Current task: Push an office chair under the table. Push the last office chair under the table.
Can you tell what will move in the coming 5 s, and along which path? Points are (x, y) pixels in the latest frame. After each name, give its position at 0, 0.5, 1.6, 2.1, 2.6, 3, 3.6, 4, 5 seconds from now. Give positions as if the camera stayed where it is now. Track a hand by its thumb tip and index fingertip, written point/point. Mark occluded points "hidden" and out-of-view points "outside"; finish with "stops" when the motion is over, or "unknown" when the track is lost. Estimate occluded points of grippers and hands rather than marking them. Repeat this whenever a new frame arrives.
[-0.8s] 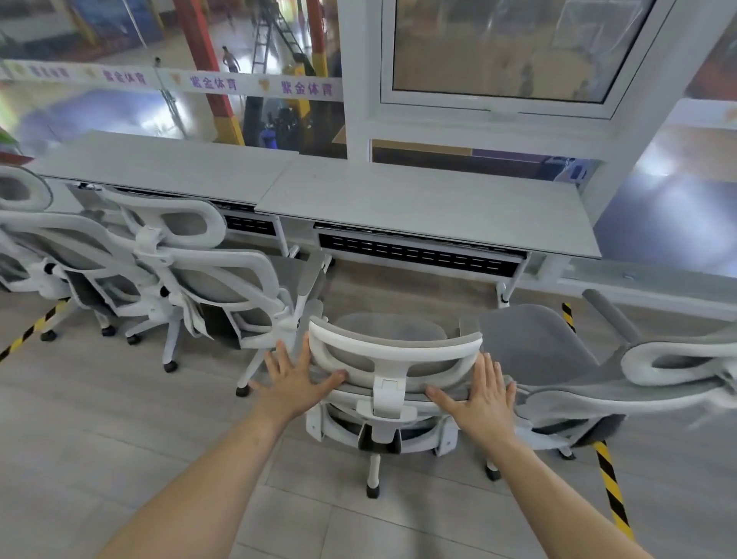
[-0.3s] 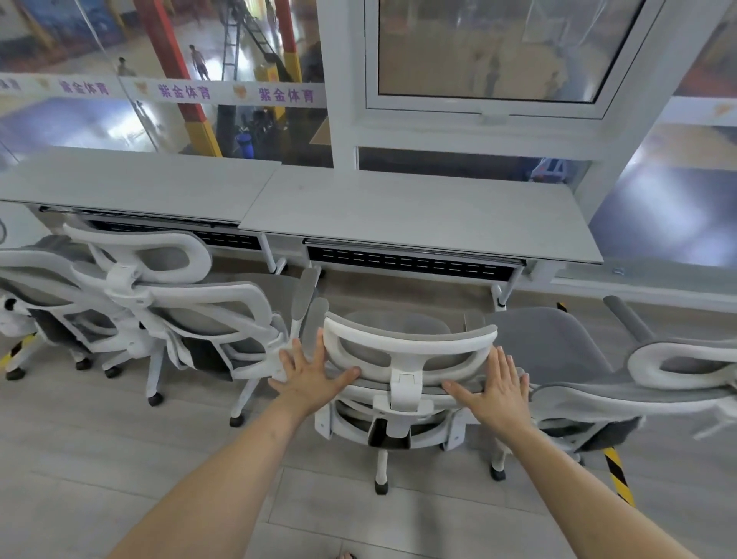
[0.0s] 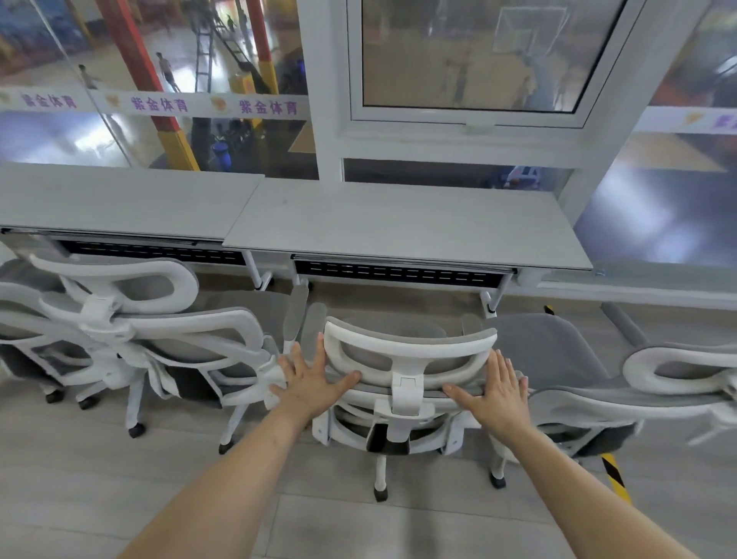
white and grey office chair: (403, 380) (398, 358) (400, 348) (397, 347) (394, 346) (384, 353) stops
white and grey office chair: (616, 390) (616, 390) (616, 390) (616, 390) (616, 390) (616, 390) (616, 390) (616, 390) (605, 373)
left hand: (362, 373)/(320, 334) (359, 336)/(322, 303) (361, 331)/(323, 299) (361, 328)/(322, 295) (357, 328)/(321, 303) (373, 364)/(367, 352) (576, 423)/(556, 394) (661, 424)/(629, 398) (651, 357)/(584, 322)
right hand: (449, 382)/(491, 347) (438, 349)/(479, 323) (439, 336)/(476, 311) (437, 335)/(475, 308) (443, 333)/(475, 311) (470, 375)/(476, 364) (690, 462)/(685, 448) outside outside

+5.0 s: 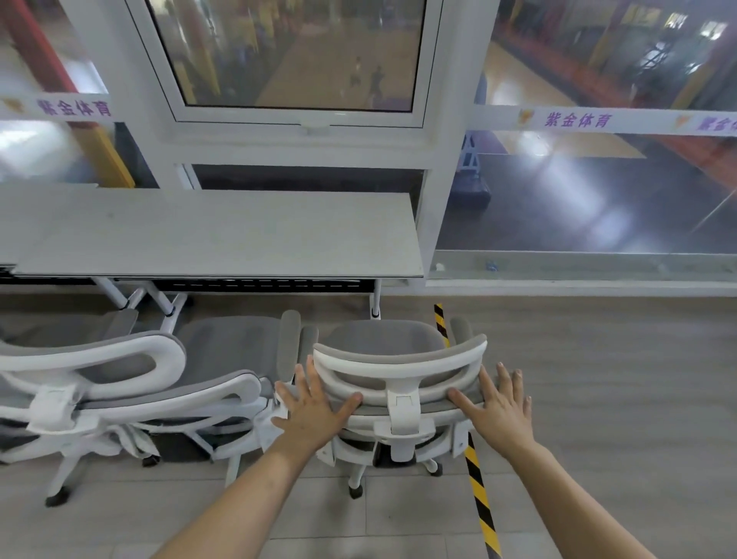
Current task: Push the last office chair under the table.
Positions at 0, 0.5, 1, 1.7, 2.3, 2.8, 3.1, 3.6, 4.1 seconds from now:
white and grey office chair: (397, 392) (405, 403) (390, 401) (418, 402) (406, 398) (402, 393) stops
left hand: (361, 393)/(307, 356) (371, 411)/(314, 375) (354, 400)/(304, 363) (390, 404)/(333, 363) (378, 402)/(321, 366) (374, 393)/(318, 359) (375, 395)/(317, 362) (378, 393)/(319, 360) (360, 392)/(315, 359)
right hand: (451, 389)/(480, 361) (463, 405)/(489, 374) (448, 406)/(480, 378) (481, 401)/(511, 372) (465, 394)/(492, 362) (461, 385)/(487, 354) (461, 387)/(488, 357) (462, 384)/(488, 352) (475, 380)/(490, 358)

